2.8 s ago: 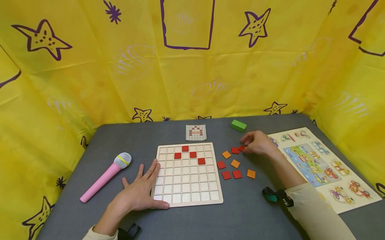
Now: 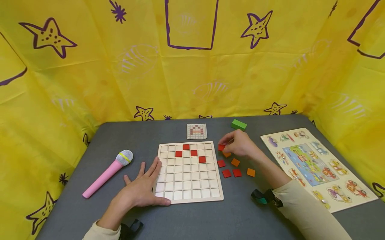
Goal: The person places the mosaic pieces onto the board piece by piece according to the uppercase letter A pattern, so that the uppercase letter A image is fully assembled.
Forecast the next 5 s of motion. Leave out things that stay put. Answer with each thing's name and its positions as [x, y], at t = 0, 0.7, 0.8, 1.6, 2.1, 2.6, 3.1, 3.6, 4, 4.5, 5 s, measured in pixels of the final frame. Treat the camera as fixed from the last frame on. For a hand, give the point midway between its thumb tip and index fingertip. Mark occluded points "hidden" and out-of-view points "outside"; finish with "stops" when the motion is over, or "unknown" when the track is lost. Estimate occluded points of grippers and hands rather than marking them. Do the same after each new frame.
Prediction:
red square mosaic tile: [221, 147] [201, 153] [198, 153] [180, 159] [175, 160] [171, 160] stops
right hand: [221, 149] [200, 155] [196, 156] [178, 162] [173, 162] [170, 163] [169, 163] [169, 163] [169, 163] [181, 155] [202, 148]

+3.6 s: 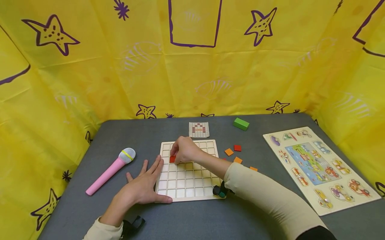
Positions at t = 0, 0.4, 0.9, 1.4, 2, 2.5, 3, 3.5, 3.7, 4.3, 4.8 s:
red square mosaic tile: [237, 147] [237, 147] [237, 147] [237, 147] [237, 147] [238, 148] [237, 147] [237, 147] [237, 146] [234, 145] [227, 147]
right hand: [171, 162] [172, 162] [184, 154] [205, 147] [229, 143] [233, 146] [237, 150] [237, 149] [237, 148] [234, 146] [226, 149]

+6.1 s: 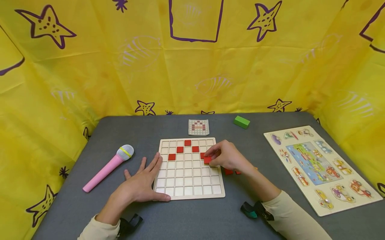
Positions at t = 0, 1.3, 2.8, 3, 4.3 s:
right hand: [206, 162] [203, 166] [221, 155] [222, 159] [223, 162]

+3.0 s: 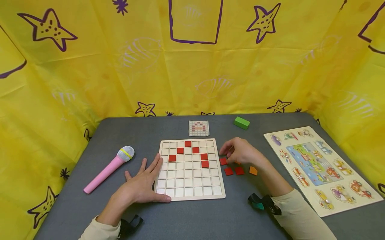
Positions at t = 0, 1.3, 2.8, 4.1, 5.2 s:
red square mosaic tile: [223, 161] [223, 160] [188, 159] [171, 165] [171, 165]
right hand: [223, 160] [224, 162] [187, 162] [169, 168] [169, 168]

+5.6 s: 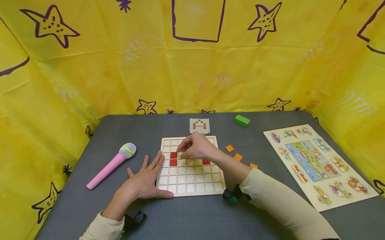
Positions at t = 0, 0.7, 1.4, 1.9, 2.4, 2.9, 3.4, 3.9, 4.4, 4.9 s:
red square mosaic tile: [228, 169] [228, 169] [228, 169] [229, 168] [229, 168] [229, 168] [225, 163] [219, 163] [214, 165] [212, 166]
right hand: [177, 156] [199, 151] [222, 166] [229, 170] [229, 171] [229, 170] [225, 165] [217, 166] [213, 168] [211, 169]

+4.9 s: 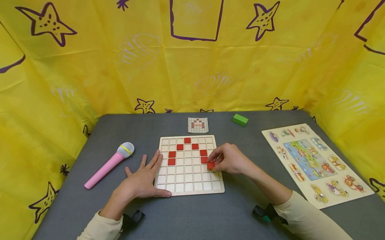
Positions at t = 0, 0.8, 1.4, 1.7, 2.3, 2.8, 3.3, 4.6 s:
red square mosaic tile: [237, 167] [237, 167] [237, 167] [237, 167] [237, 167] [237, 167] [237, 167] [223, 162]
right hand: [210, 168] [207, 169] [206, 171] [204, 171] [204, 171] [216, 163] [231, 166] [222, 163]

